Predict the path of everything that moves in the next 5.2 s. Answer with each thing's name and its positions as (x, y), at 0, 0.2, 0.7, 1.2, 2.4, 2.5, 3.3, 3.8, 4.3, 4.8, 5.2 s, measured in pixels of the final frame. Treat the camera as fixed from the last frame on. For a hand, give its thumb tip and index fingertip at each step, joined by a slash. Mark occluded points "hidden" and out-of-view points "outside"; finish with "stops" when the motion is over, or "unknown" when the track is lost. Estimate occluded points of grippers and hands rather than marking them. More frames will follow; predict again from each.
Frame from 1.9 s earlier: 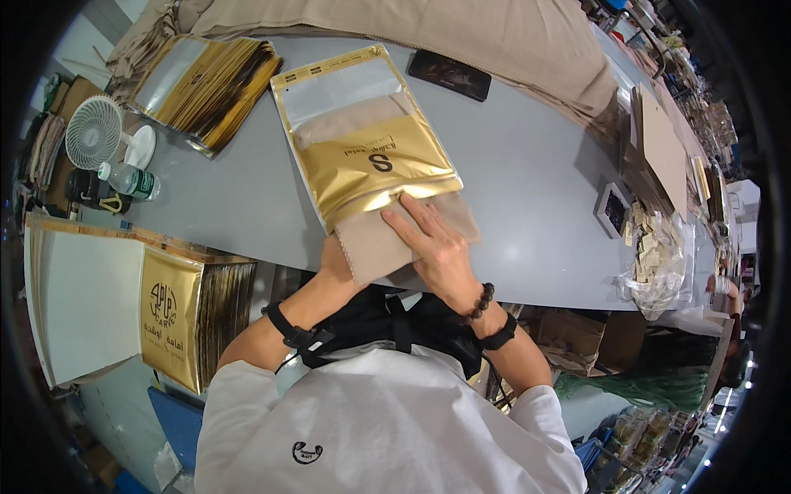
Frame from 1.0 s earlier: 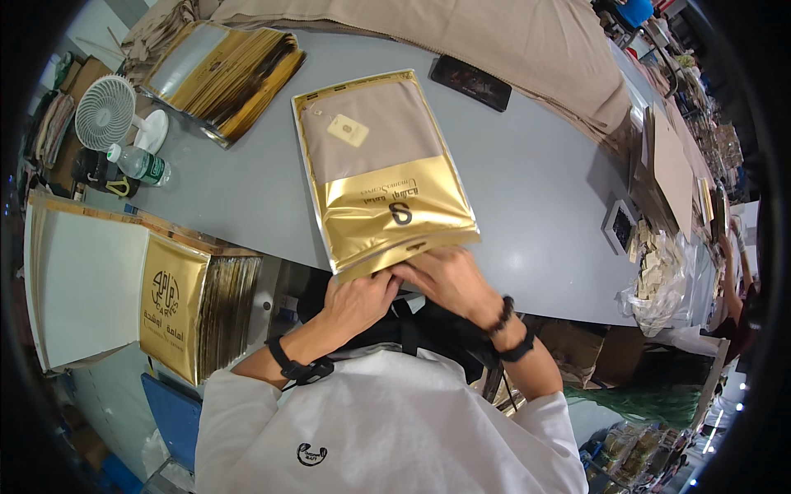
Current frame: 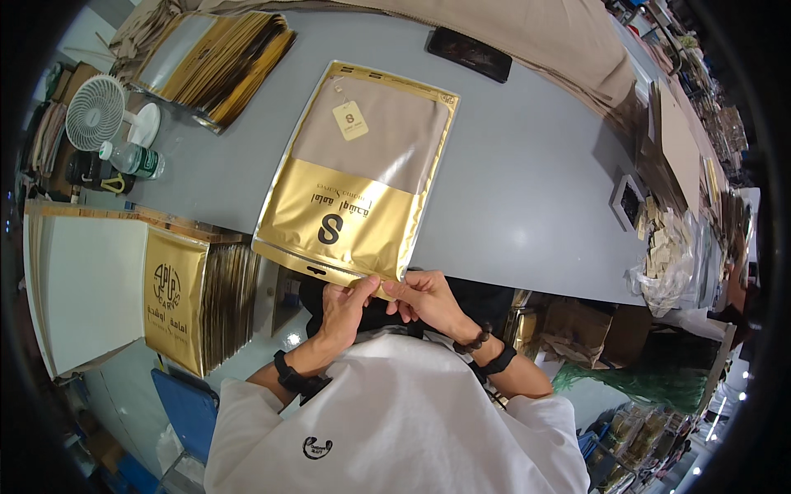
gold packaging bag with clear window: (356, 179) (352, 181) (369, 173) (329, 211) (157, 292) stops
beige scarf: (519, 22) (519, 22) (519, 22) (519, 22) (519, 22) (519, 22) outside outside outside outside hidden
left hand: (374, 278)/(379, 284) (365, 275)/(369, 282) (327, 275)/(332, 277) (280, 243)/(305, 233) (192, 203)/(211, 205) (202, 181)/(220, 184) (480, 41)/(476, 39) (472, 11)/(457, 12) outside/(469, 9) outside outside
right hand: (386, 282)/(391, 304) (384, 283)/(389, 305) (467, 227)/(456, 230) (383, 361)/(368, 341) (515, 85)/(518, 87) (522, 69)/(526, 71) (563, 38)/(564, 45) (532, 47)/(542, 34) (555, 41)/(551, 15) (641, 86)/(642, 68) (696, 222)/(701, 208)

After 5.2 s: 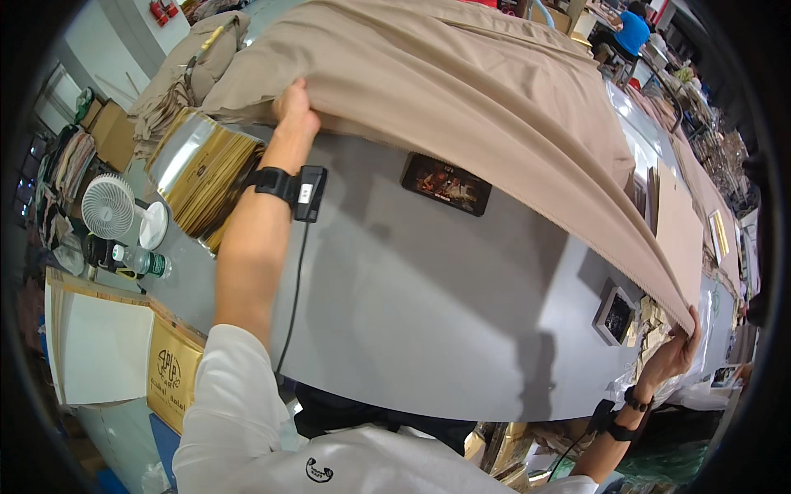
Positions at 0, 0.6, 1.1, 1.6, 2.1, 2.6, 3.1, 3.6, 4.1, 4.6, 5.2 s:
beige scarf: (451, 105) (399, 146) (446, 158) (518, 368) (445, 253) (403, 370) (414, 305) (406, 307) (402, 340) (396, 333) (406, 317)
left hand: (300, 76)/(297, 78) (226, 117)/(223, 110) (400, 250)/(418, 233) (119, 165)/(135, 145) unknown
right hand: (688, 326)/(696, 309) (618, 303)/(617, 274) (459, 249)/(448, 230) unknown

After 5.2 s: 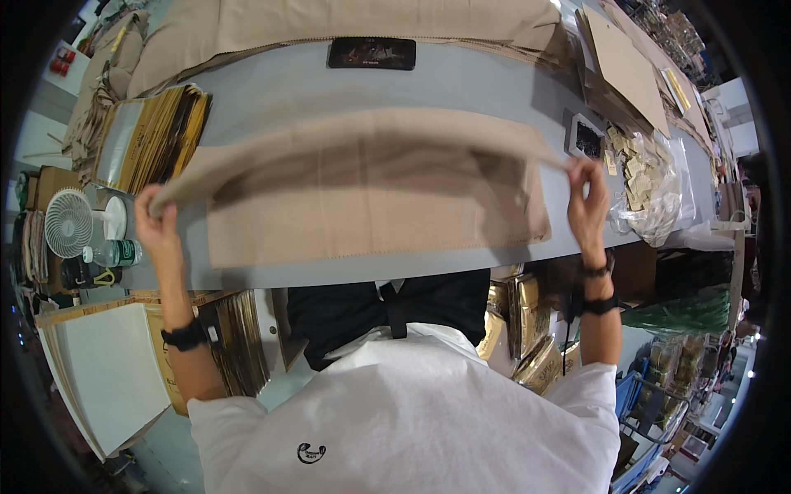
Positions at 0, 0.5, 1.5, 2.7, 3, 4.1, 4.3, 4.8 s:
beige scarf: (371, 183) (358, 191) (392, 188) (384, 185) (384, 185) (314, 166) (309, 191) (296, 201)
cardboard insert sheet: (625, 70) (625, 70) (629, 68) (579, 55) (367, 175) (223, 170) (217, 178) hidden
left hand: (172, 200)/(159, 184) (197, 214)/(194, 213) (223, 250)/(200, 225) (221, 223)/(212, 203) (253, 193)/(280, 183) (193, 184)/(245, 175) (249, 199)/(252, 181) (228, 230)/(219, 211)
right hand: (568, 169)/(571, 166) (494, 195)/(500, 166) (605, 87)/(620, 79) (658, 87)/(640, 73) (480, 125)/(477, 125) (277, 237)/(262, 200) (324, 227)/(308, 195) (365, 143)/(370, 125)

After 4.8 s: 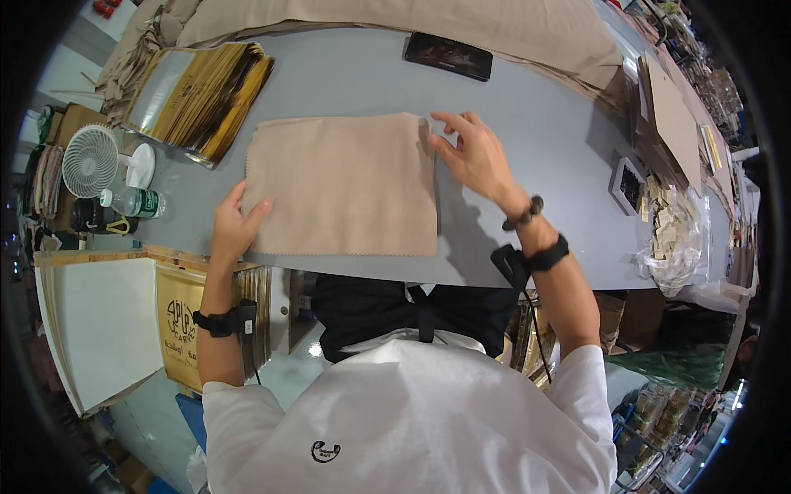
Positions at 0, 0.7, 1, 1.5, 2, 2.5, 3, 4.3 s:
beige scarf: (342, 185) (345, 186) (357, 187) (446, 185) stops
left hand: (267, 202)/(259, 180) (271, 186)/(253, 159) (285, 198)/(280, 165) (381, 195)/(372, 156) (379, 196)/(369, 158) (381, 199)/(374, 168) (381, 201)/(377, 173) (368, 201)/(363, 182)
right hand: (432, 143)/(438, 126) (417, 141)/(417, 113) (413, 233)/(405, 190) (616, 190)/(615, 186) (636, 212)/(639, 215) (555, 196)/(554, 174) (624, 173)/(626, 169) (624, 169)/(623, 171)

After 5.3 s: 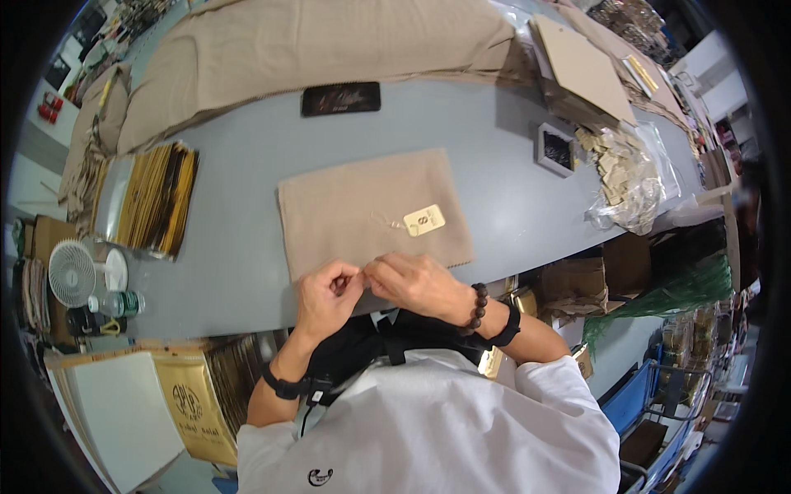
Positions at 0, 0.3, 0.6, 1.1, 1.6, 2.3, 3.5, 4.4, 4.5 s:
cream hang tag with string: (424, 220) (424, 220) (415, 223) (400, 228) (384, 234) (373, 243) (360, 249) stops
small safety pin: hidden (365, 275) (343, 241) (347, 246) (333, 260) (311, 282) (305, 284) stops
left hand: (358, 276)/(354, 278) (359, 274)/(356, 273) (337, 245)/(335, 245) (336, 252)/(338, 251) (298, 267)/(298, 265) (302, 290)/(294, 287) (299, 283)/(303, 287) (303, 290)/(308, 289) (303, 290)/(308, 290)
right hand: (373, 283)/(374, 273) (371, 277)/(370, 272) (386, 220)/(391, 212) (362, 238)/(361, 232) (343, 264)/(344, 259) (325, 278)/(327, 275) (310, 286)/(306, 279) (316, 288)/(304, 277) (317, 289)/(305, 278)

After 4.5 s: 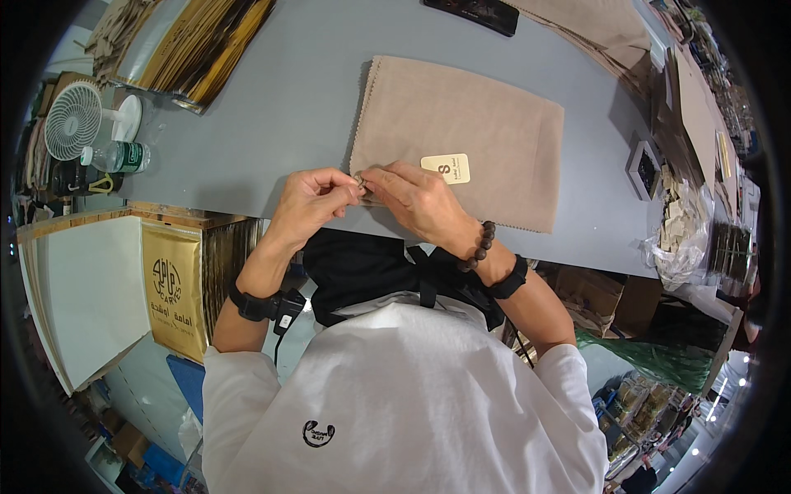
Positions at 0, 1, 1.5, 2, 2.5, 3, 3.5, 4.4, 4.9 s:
beige scarf: (457, 142) (457, 142) (457, 142) (457, 142) (457, 142) (511, 152) (477, 187) (480, 174) (484, 180)
cream hang tag with string: (445, 169) (518, 164) (518, 164) (518, 164) (518, 164) (510, 182) (472, 218) (452, 193) (441, 177)
gold packaging bag with clear window: hidden hidden (160, 43) (237, 49) (298, 59) (331, 48) (370, 48) (365, 60) (366, 60)
left hand: (355, 189)/(360, 190) (227, 85)/(224, 78) (162, 68)/(159, 70) (282, 110)/(282, 109) (323, 152)/(323, 141) (378, 112)/(369, 103) (386, 125)/(383, 117) (373, 156)/(364, 148) (392, 163)/(384, 156)
right hand: (375, 194)/(366, 175) (372, 200)/(365, 189) (439, 179)/(440, 170) (399, 169)/(393, 148) (380, 124)/(390, 111) (488, 98)/(500, 80) (426, 126)/(441, 109) (389, 176)/(388, 146) (384, 135)/(388, 108)

